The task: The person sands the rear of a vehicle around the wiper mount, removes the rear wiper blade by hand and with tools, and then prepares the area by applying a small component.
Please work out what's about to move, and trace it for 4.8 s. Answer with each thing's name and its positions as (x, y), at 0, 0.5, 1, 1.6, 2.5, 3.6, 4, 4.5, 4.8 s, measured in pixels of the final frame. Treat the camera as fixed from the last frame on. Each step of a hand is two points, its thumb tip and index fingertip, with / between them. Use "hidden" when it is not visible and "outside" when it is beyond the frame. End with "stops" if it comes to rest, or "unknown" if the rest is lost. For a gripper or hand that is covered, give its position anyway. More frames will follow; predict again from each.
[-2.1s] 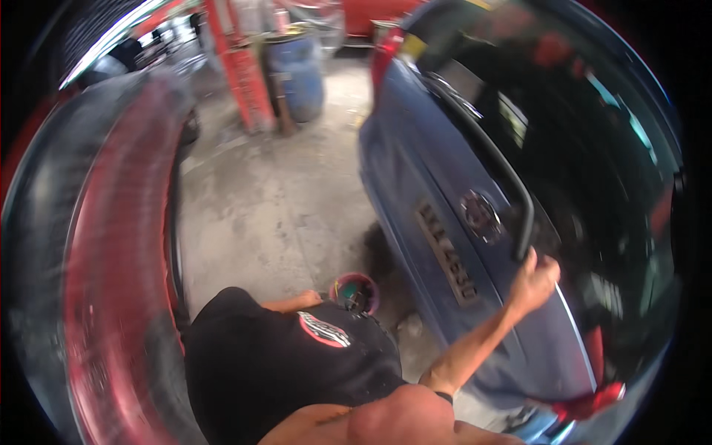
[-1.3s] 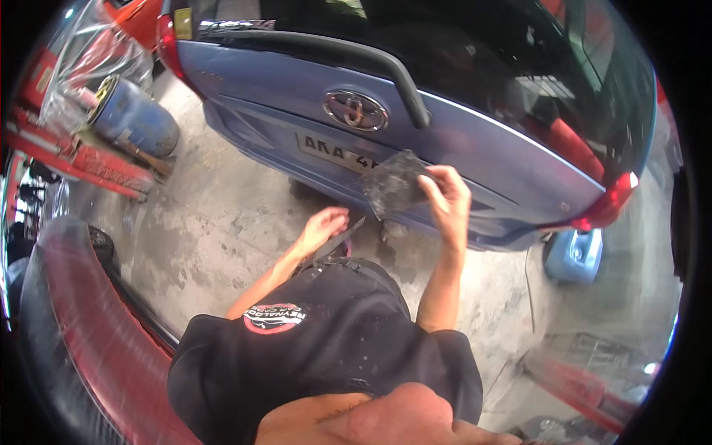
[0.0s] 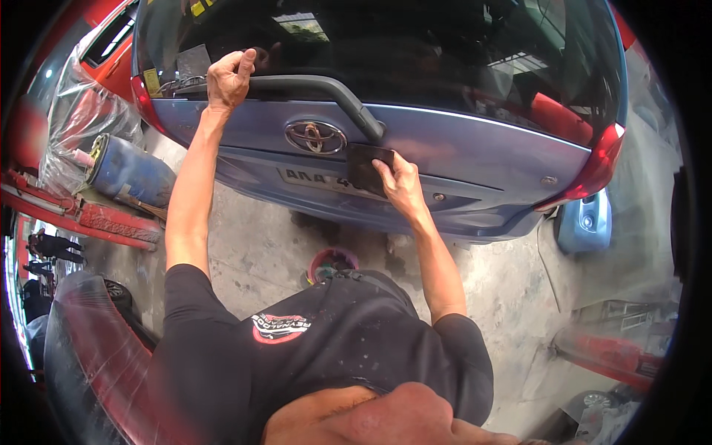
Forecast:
dark rectangular sandpaper sheet: (370, 168) (372, 169) (379, 166) (377, 164) (376, 162) (362, 172) (371, 189) (355, 180) (354, 180)
left hand: (256, 50)/(247, 68) (258, 47)/(251, 65) (264, 50)/(261, 56) (275, 83)/(250, 76) (275, 100)/(249, 90) (263, 103)/(245, 90) stops
right hand: (378, 162)/(379, 156) (381, 161)/(381, 157) (387, 161)/(386, 156) (385, 160)/(385, 155) (385, 157)/(384, 151) (374, 166)/(373, 161) (381, 183)/(379, 178) (366, 174)/(363, 167) (364, 173)/(361, 166)

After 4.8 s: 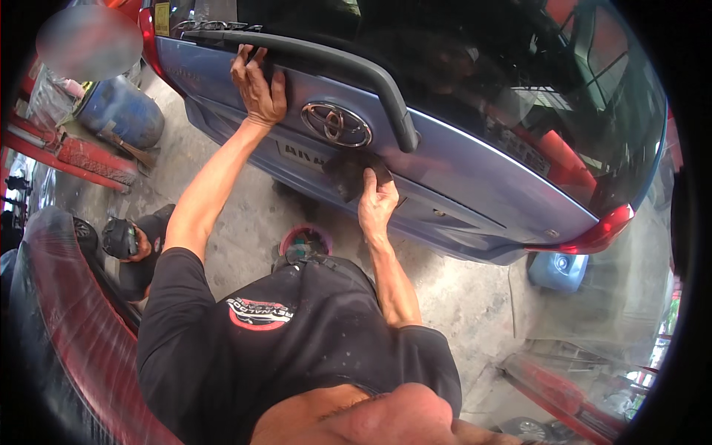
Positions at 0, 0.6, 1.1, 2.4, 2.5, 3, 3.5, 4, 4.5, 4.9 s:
dark rectangular sandpaper sheet: (356, 175) (347, 172) (337, 169) (343, 170) (349, 175) (351, 180) (343, 175) (333, 177) (331, 162) (332, 168)
left hand: (281, 71)/(264, 49) (278, 72)/(261, 51) (273, 72)/(257, 52) (276, 77)/(261, 53) (276, 78)/(260, 55) (276, 79)/(257, 54) (273, 79)/(253, 54) (274, 80)/(256, 56) (281, 75)/(276, 49) (279, 91)/(300, 74)
right hand: (369, 170)/(368, 161) (360, 166)/(360, 156) (351, 165)/(353, 156) (355, 175)/(354, 166) (362, 176)/(362, 167) (363, 185)/(361, 181) (357, 177)/(356, 170) (347, 173)/(346, 164) (342, 166)/(341, 158) (345, 177)/(347, 170)

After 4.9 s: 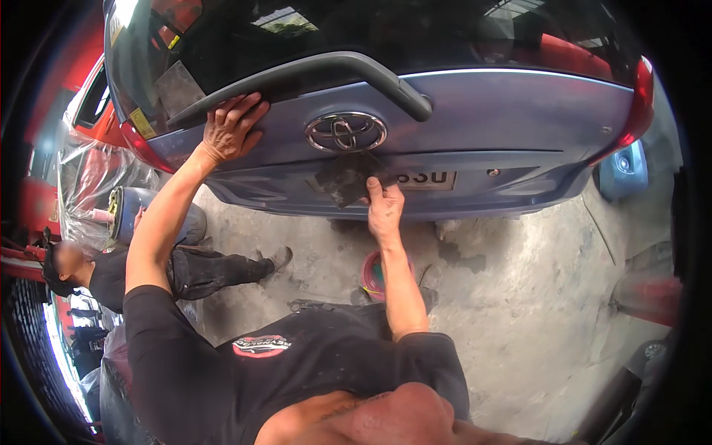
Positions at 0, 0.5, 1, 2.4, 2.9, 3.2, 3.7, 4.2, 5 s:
dark rectangular sandpaper sheet: (350, 178) (382, 196) (389, 184) (378, 184) (360, 181) (365, 183) (373, 190) (371, 197) (358, 188)
left hand: (259, 132)/(265, 106) (265, 132)/(273, 107) (262, 135)/(271, 110) (265, 133)/(274, 110) (264, 133)/(274, 110) (265, 134)/(275, 111) stops
right hand: (367, 180)/(366, 172) (398, 195)/(395, 191) (401, 183)/(400, 176) (390, 175)/(387, 173) (378, 181)/(379, 172) (383, 184)/(381, 177) (391, 189)/(389, 186) (382, 198)/(383, 197) (374, 185)/(375, 177)

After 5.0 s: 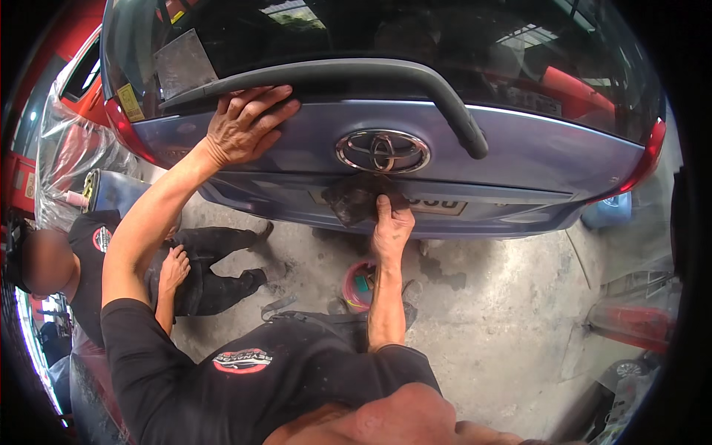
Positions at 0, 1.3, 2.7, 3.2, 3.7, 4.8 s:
dark rectangular sandpaper sheet: (363, 198) (385, 183) (418, 187) (408, 170) (403, 183) (380, 199)
left hand: (274, 129)/(296, 107) (346, 294)/(341, 289) (287, 317)/(289, 322) (305, 291)/(306, 293) (342, 359)/(342, 364) outside
right hand: (380, 197)/(381, 188) (413, 182)/(413, 190) (420, 187)/(423, 188) (426, 176)/(427, 180) (425, 188)/(424, 192) (406, 202)/(403, 200)

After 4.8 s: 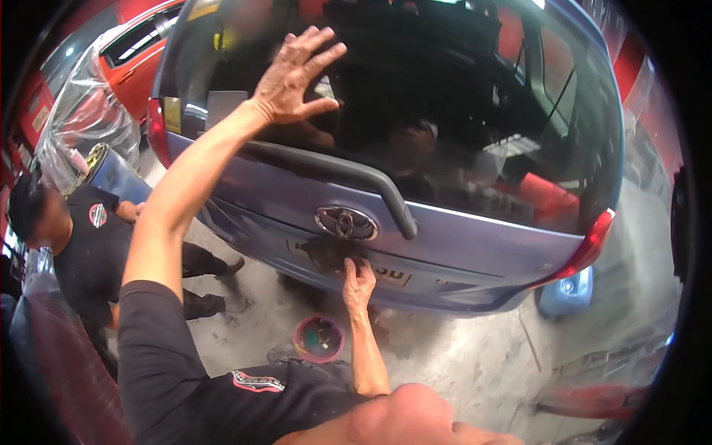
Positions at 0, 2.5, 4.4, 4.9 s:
dark rectangular sandpaper sheet: (333, 253) (327, 247) (323, 244) (316, 234)
right hand: (351, 259)/(351, 257) (346, 252)/(345, 248) (339, 250)/(343, 242) (328, 244)/(328, 237)

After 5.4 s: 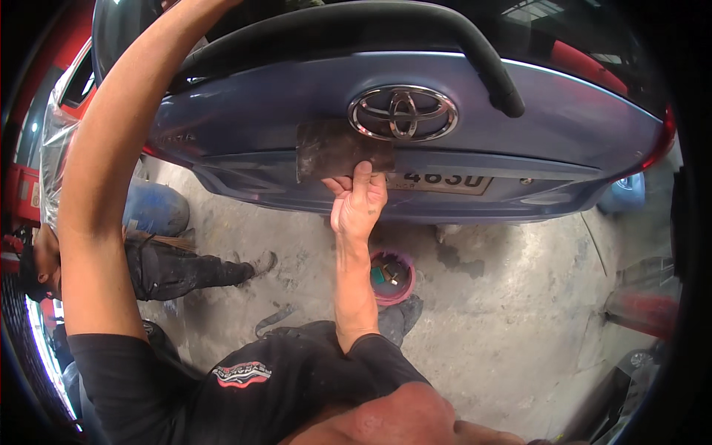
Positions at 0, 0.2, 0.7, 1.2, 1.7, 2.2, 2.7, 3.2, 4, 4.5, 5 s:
dark rectangular sandpaper sheet: (343, 152) (357, 164) (377, 234) (519, 164) (607, 66) (505, 161) (479, 144) (474, 148) (505, 84) (401, 55) (418, 50)
right hand: (367, 162)/(357, 155) (387, 171)/(379, 168) (395, 237)/(391, 230) (538, 155)/(541, 148) unknown

